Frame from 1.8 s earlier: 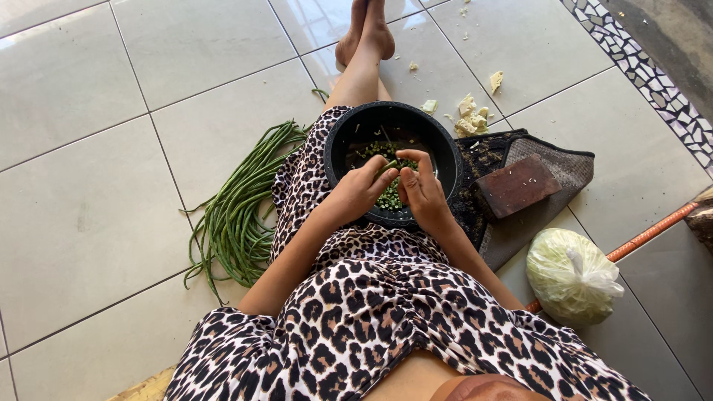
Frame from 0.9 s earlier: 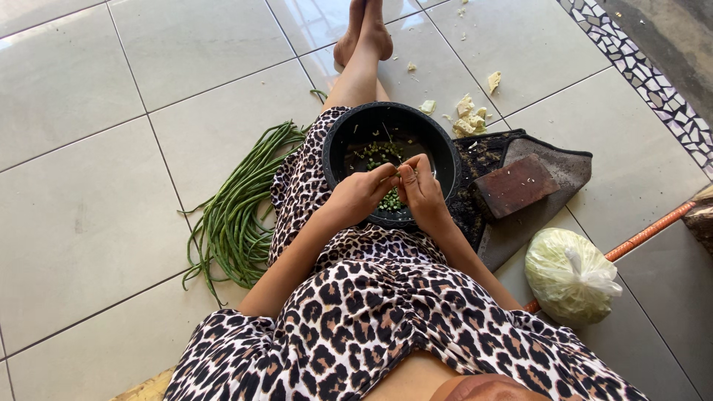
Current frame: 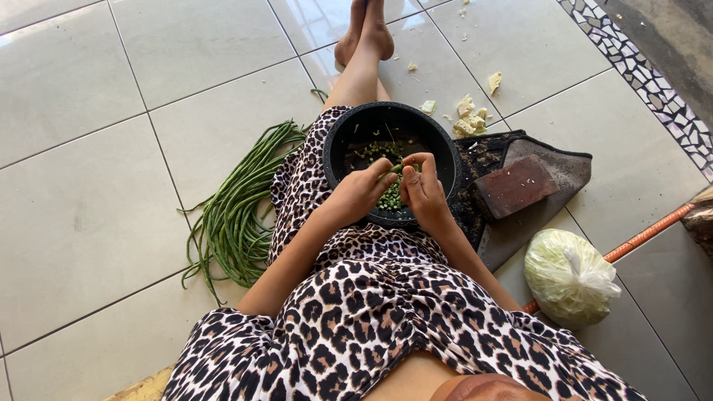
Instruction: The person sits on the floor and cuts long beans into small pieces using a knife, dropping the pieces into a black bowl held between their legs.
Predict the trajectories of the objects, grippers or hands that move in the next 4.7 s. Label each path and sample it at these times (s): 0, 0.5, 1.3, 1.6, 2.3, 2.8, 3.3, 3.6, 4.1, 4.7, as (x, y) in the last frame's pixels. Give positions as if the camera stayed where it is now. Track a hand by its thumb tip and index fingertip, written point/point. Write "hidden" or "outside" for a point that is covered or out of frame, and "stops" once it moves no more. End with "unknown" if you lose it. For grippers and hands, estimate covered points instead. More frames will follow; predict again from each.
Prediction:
short piece of long bean: (397, 168) (390, 167) (396, 175) (400, 180) (396, 172) (398, 172) (396, 172) (395, 175) (403, 182) (397, 170)
left hand: (394, 179)/(387, 179) (393, 177)/(384, 177) (392, 181)/(388, 182) (396, 189)/(397, 188) (393, 178)/(391, 175) (397, 178)/(394, 173) (394, 179)/(395, 173) (396, 179)/(389, 178) (402, 195)/(401, 187) (395, 182)/(394, 175)

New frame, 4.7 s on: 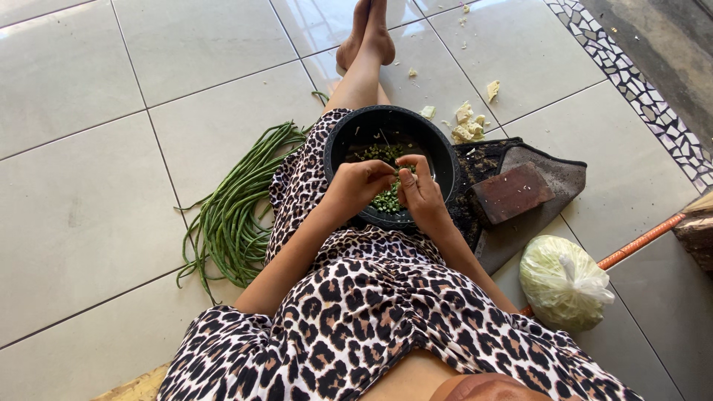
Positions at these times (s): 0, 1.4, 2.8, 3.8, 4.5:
small kitchen knife: (392, 153) (409, 151) (303, 171) (390, 126) (451, 128)
green long bean: hidden hidden hidden (353, 146) (392, 148)
left hand: (394, 183)/(393, 176) (369, 162)/(373, 151) (271, 202)/(267, 191) (342, 161)/(344, 159) (379, 155)/(379, 158)
right hand: (402, 170)/(398, 164) (419, 164)/(411, 146) (304, 183)/(293, 178) (391, 126)/(373, 115) (427, 132)/(423, 139)

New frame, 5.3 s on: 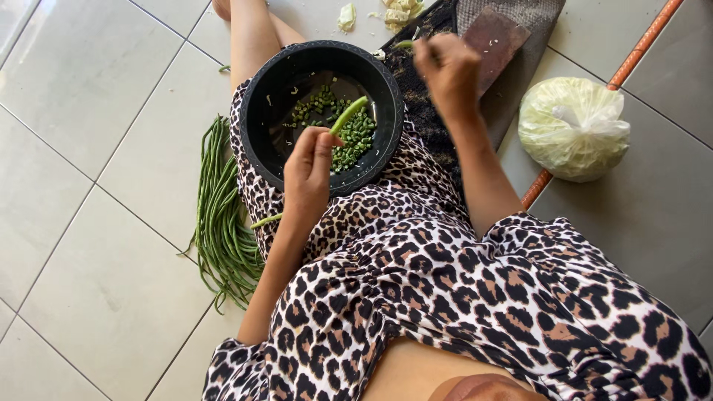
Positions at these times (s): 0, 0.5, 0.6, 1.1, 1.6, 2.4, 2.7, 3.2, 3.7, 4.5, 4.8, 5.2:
small kitchen knife: (366, 87) (367, 105) (368, 108) (298, 88) (280, 112) (288, 112) (286, 120) (288, 119) (294, 109) (293, 112) (306, 103) (301, 105)
green long bean: (341, 123) (334, 128) (333, 128) (283, 124) (289, 128) (248, 255) (247, 254) (247, 256) (246, 246) stops
left hand: (332, 138)/(343, 145) (326, 140)/(333, 134) (325, 140)/(329, 129) (286, 136)/(290, 123) (289, 136)/(291, 126) (301, 143)/(306, 139) (301, 143)/(303, 135) (299, 143)/(302, 143) (310, 147)/(308, 144) (312, 148)/(312, 140) (309, 146)/(310, 143) (317, 149)/(317, 146)
right hand: (419, 36)/(423, 60) (396, 65)/(385, 59) (377, 85)/(361, 74) (315, 108)/(304, 87) (308, 135)/(286, 104) (316, 133)/(298, 111) (313, 138)/(303, 123) (315, 139)/(303, 115) (317, 130)/(313, 125) (316, 129)/(320, 132) (323, 119)/(328, 121) (323, 124)/(324, 120)

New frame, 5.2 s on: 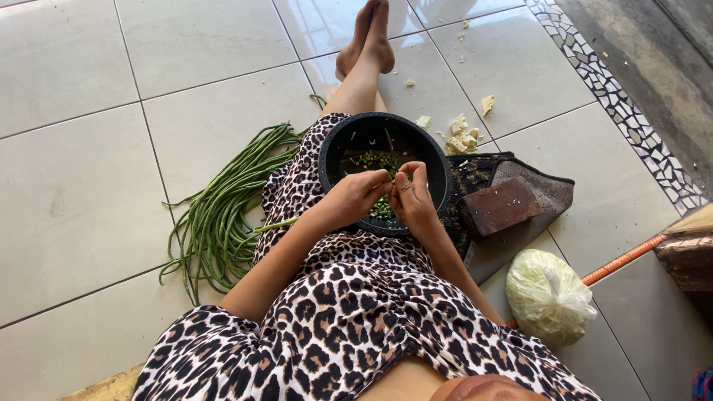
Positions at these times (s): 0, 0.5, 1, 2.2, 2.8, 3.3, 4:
green long bean: (283, 223) (285, 222) (286, 218) (296, 205) (295, 205) (295, 201) (301, 202)
left hand: (390, 187)/(387, 185) (389, 185)/(382, 183) (389, 180)/(381, 182) (387, 184)/(383, 182) (386, 179)/(379, 178) (382, 176)/(373, 177) (391, 192)/(389, 182)

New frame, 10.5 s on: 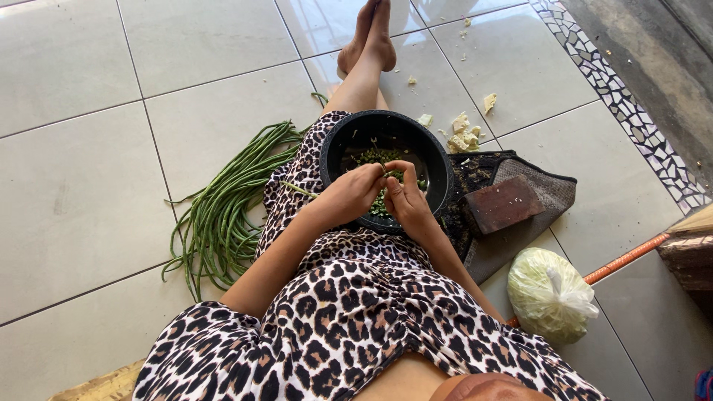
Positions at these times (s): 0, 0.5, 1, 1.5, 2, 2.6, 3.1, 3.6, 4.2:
small kitchen knife: (380, 156) (387, 155) (392, 155) (391, 154) (391, 153) (392, 153) (387, 155) (395, 154) (394, 154)
green long bean: (305, 193) (303, 199) (306, 197) (313, 185) (314, 188) (317, 186) (319, 194) (313, 201) (383, 169)
right hand: (391, 180)/(387, 166) (400, 177)/(396, 168) (400, 175)/(398, 173) (398, 173)/(395, 178) (398, 175)/(392, 173) (399, 174)/(395, 178) (397, 178)/(391, 174) (404, 173)/(399, 171) (402, 176)/(396, 170)

